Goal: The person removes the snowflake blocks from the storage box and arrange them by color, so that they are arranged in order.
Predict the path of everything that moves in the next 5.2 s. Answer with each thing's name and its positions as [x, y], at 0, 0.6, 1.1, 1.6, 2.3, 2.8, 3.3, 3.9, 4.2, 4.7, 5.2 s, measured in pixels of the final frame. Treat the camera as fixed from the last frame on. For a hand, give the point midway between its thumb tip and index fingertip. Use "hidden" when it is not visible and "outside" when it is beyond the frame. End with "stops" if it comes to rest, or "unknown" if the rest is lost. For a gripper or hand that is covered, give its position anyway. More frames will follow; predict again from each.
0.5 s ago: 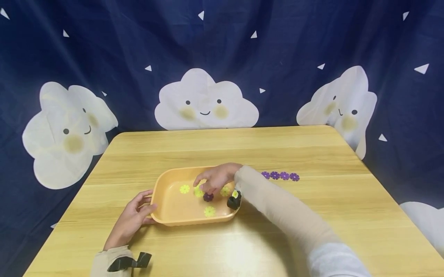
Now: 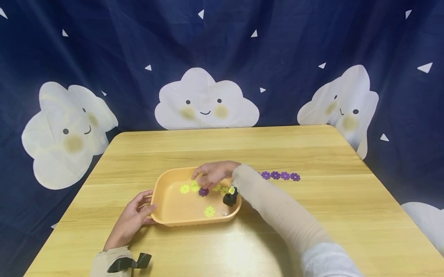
purple snowflake block: [203, 192] [204, 191] [204, 193] [205, 194] [203, 186] [209, 179] [221, 172] [237, 169] [245, 168] [258, 169] [269, 172]
right hand: [193, 182] [203, 190] [205, 194] [206, 195] [199, 187] [205, 179] [219, 173] [236, 170] [243, 171] [257, 171] [269, 172]

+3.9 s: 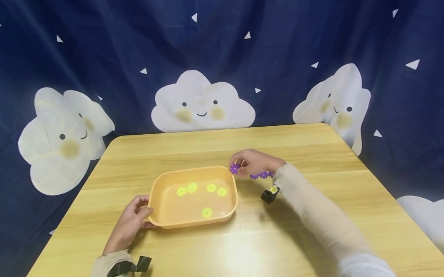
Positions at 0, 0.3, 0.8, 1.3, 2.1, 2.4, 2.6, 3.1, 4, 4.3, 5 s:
purple snowflake block: [234, 168] [242, 168] [255, 168] [266, 171] [279, 169] [286, 169] [291, 169] [299, 172] [300, 175] stops
right hand: [233, 170] [241, 170] [254, 170] [266, 171] [280, 171] [286, 170] [291, 170] [299, 172] [300, 176] [298, 174] [276, 164]

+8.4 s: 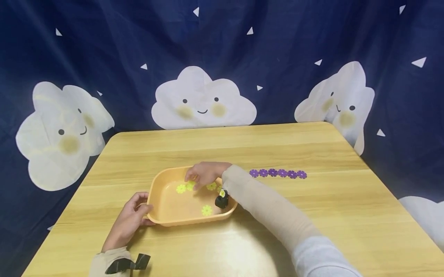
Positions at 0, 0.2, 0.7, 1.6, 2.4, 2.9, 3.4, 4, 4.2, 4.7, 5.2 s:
yellow snowflake block: [191, 185] [191, 187] [194, 191] [195, 194] [195, 186] [200, 180] [207, 175] [217, 169] [221, 167] [231, 164] [243, 166]
right hand: [187, 187] [187, 188] [189, 190] [193, 197] [192, 189] [197, 183] [205, 177] [214, 171] [219, 169] [229, 167] [242, 169]

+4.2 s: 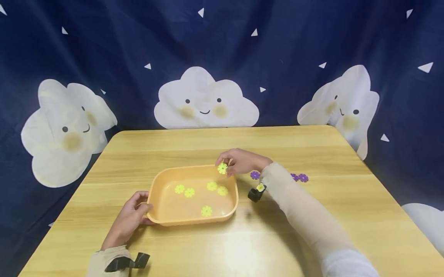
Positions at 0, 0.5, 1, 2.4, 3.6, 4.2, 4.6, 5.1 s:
yellow snowflake block: [223, 168] [233, 165] [245, 168] [255, 184] [257, 188] stops
right hand: [221, 170] [231, 168] [243, 171] [255, 187] [257, 191] [257, 189] [253, 183] [245, 176]

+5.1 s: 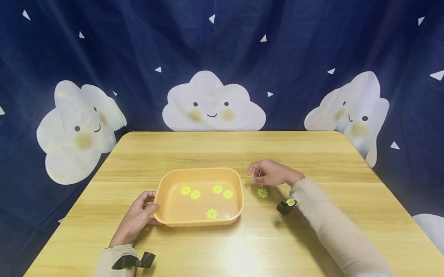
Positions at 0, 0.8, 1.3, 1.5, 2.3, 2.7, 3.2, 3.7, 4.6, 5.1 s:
yellow snowflake block: [196, 195] [196, 195] [196, 195] [196, 195] [196, 195] [194, 197] [195, 198] [196, 193] [204, 185] [212, 181]
right hand: [251, 179] [229, 174] [213, 179] [207, 183] [195, 195] [192, 198] [194, 200] [194, 194] [201, 187] [210, 182]

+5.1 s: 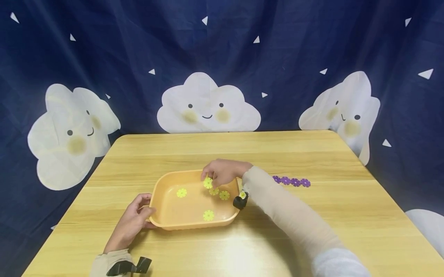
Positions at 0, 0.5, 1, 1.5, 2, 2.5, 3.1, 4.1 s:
yellow snowflake block: [208, 182] [216, 178] [228, 174] [243, 172] [254, 177] [261, 180] [267, 187] [270, 191]
right hand: [206, 184] [214, 180] [227, 175] [242, 175] [253, 179] [260, 183] [266, 190] [270, 194]

